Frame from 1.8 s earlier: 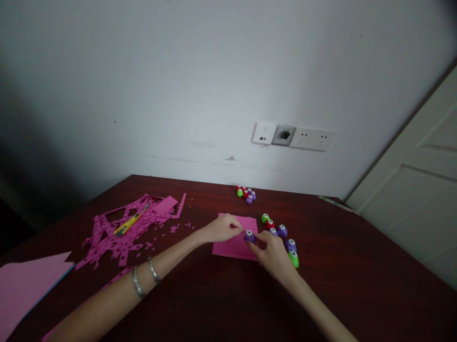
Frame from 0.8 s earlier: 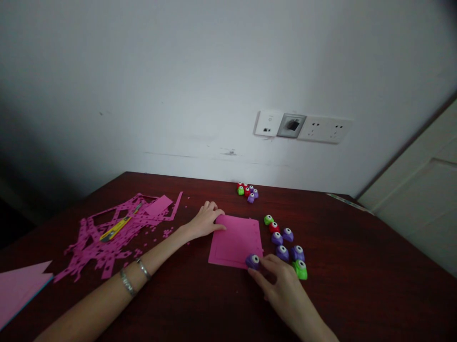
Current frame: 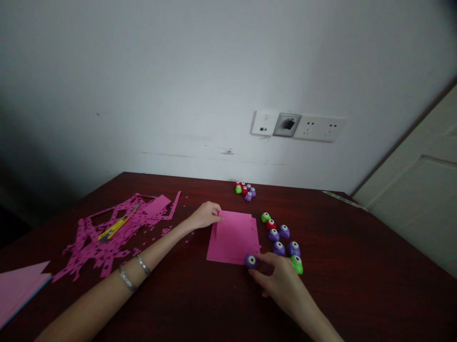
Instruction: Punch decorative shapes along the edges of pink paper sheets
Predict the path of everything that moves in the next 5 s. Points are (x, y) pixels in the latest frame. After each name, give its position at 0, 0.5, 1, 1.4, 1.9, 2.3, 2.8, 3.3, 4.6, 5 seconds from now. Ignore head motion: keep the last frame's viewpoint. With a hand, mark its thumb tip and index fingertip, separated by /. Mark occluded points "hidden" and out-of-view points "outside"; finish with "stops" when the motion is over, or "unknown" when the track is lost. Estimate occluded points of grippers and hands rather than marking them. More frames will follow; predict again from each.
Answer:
purple craft punch: (251, 261) (255, 252) (257, 253) (257, 253) (257, 254) (254, 255) (249, 259) (249, 259) (244, 260) (245, 261)
small pink paper sheet with punched edges: (236, 234) (233, 225) (234, 226) (235, 227) (236, 229) (239, 233) (239, 234) stops
left hand: (224, 220)/(220, 219) (220, 211)/(214, 214) (220, 213)/(215, 215) (221, 214)/(216, 216) (223, 216)/(218, 218) (225, 220)/(219, 222) (227, 220)/(221, 223) (239, 261)/(240, 230) (237, 267)/(241, 234) (238, 239)/(240, 236)
right hand: (252, 268)/(247, 264) (252, 258)/(255, 261) (255, 256)/(262, 267) (255, 256)/(263, 268) (255, 256)/(263, 268) (251, 260)/(259, 269) (247, 263)/(254, 268) (253, 269)/(259, 271) (252, 270)/(253, 270) (254, 253)/(259, 264)

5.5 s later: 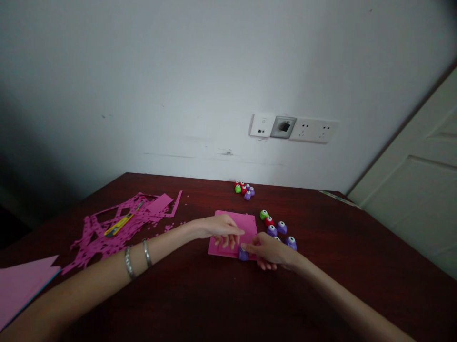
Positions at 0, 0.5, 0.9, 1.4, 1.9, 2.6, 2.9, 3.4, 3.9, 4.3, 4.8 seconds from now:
purple craft punch: (243, 253) (244, 253) (244, 252) (244, 252) (244, 255) (244, 256) (244, 253) (243, 264) (303, 223) (298, 231) (299, 231)
left hand: (247, 234)/(238, 246) (254, 248)/(236, 260) (251, 251)/(234, 258) (252, 249)/(234, 258) (252, 250)/(234, 263) (234, 239)/(236, 238) stops
right hand: (241, 244)/(259, 263) (242, 246)/(253, 261) (243, 249)/(251, 257) (238, 249)/(253, 256) (238, 251)/(252, 261) (242, 248)/(257, 262) (241, 256)/(252, 263) (242, 263)/(253, 274) (298, 222)/(308, 235) (295, 232)/(306, 243) (269, 237)/(272, 243)

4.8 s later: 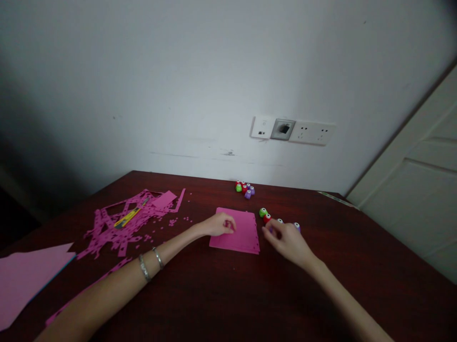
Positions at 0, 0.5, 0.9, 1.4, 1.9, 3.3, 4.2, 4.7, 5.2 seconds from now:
purple craft punch: (248, 195) (248, 195) (248, 195) (248, 195) (248, 192) (236, 211) (242, 216) (248, 212) (250, 214)
left hand: (233, 233)/(236, 232) (233, 231)/(236, 231) (234, 231)/(237, 231) (248, 198)/(240, 196) (252, 197)/(245, 193) (237, 217)/(233, 214) (243, 224)/(244, 215) (236, 225)/(247, 211) (236, 230)/(250, 214)
right hand: (266, 230)/(269, 236) (249, 243)/(250, 247) (249, 241)/(249, 245) (249, 241)/(250, 243) (250, 241)/(250, 243) (250, 242)/(250, 247) (248, 227)/(242, 220) (246, 219)/(246, 212) (250, 220)/(248, 211)

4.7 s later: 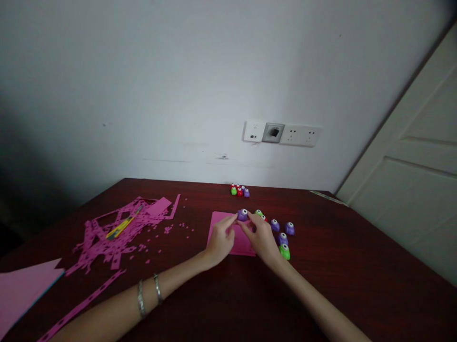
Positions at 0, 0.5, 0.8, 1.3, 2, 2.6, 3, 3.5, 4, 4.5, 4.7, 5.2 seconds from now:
purple craft punch: (243, 215) (245, 217) (249, 220) (244, 246) (246, 240) (248, 242) (248, 241) (252, 239) (253, 238) stops
small pink paper sheet with punched edges: (235, 233) (235, 233) (235, 233) (233, 231) (233, 231) (232, 222) (232, 219) stops
left hand: (231, 229)/(242, 215) (232, 234)/(245, 217) (218, 213)/(225, 212) (224, 222)/(221, 218) (224, 221)/(222, 215) (220, 208)/(219, 209) (218, 207)/(215, 209) (218, 209)/(215, 209) (218, 211)/(216, 211) stops
right hand: (242, 223)/(241, 215) (245, 223)/(243, 215) (251, 228)/(248, 220) (245, 251)/(240, 248) (247, 247)/(245, 241) (247, 248)/(247, 248) (249, 246)/(249, 247) (251, 243)/(253, 245) (251, 242)/(256, 246) (252, 241)/(258, 247) stops

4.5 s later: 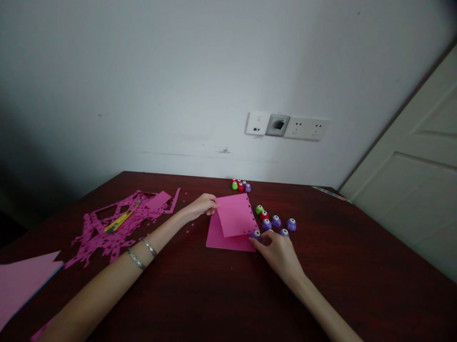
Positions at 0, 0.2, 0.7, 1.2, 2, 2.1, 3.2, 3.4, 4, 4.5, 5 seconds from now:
purple craft punch: (256, 235) (256, 235) (257, 235) (251, 236) (239, 237) (239, 236) (240, 238) (240, 238) (238, 237) stops
small pink paper sheet with punched edges: (236, 215) (236, 215) (236, 216) (238, 219) stops
left hand: (219, 208)/(217, 207) (219, 208)/(216, 207) (219, 208)/(217, 208) (223, 211)/(221, 211) (222, 210)/(219, 211) (222, 210)/(219, 211) (243, 248)/(237, 229) (243, 252)/(238, 231) (240, 249)/(234, 233) (226, 232)/(226, 222) (223, 224)/(232, 229)
right hand: (254, 238)/(259, 244) (254, 237)/(260, 245) (255, 237)/(261, 244) (251, 239)/(258, 246) (239, 240)/(247, 245) (238, 240)/(246, 244) (252, 245)/(245, 237) (252, 244)/(245, 237) (252, 244)/(244, 237) (254, 232)/(249, 229) (240, 243)/(243, 235)

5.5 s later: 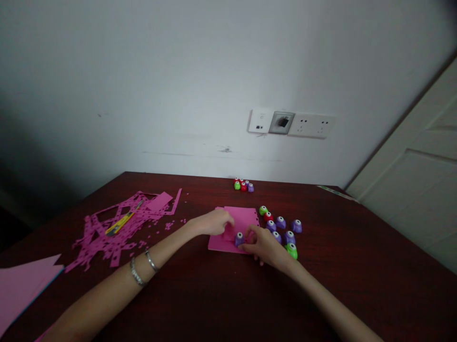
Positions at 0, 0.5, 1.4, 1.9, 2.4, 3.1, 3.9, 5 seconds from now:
purple craft punch: (239, 238) (239, 240) (239, 239) (239, 238) (240, 239) (239, 240) (315, 241) (313, 250)
left hand: (224, 225)/(235, 232) (232, 216)/(232, 222) (246, 234)/(229, 242) (245, 235)/(229, 241) (233, 223)/(230, 224) (229, 233)/(228, 222) stops
right hand: (241, 246)/(246, 242) (239, 230)/(255, 248) (241, 237)/(247, 243) (236, 234)/(248, 243) (236, 234)/(251, 245) (236, 243)/(245, 250) (307, 241)/(314, 252) (263, 247)/(255, 238)

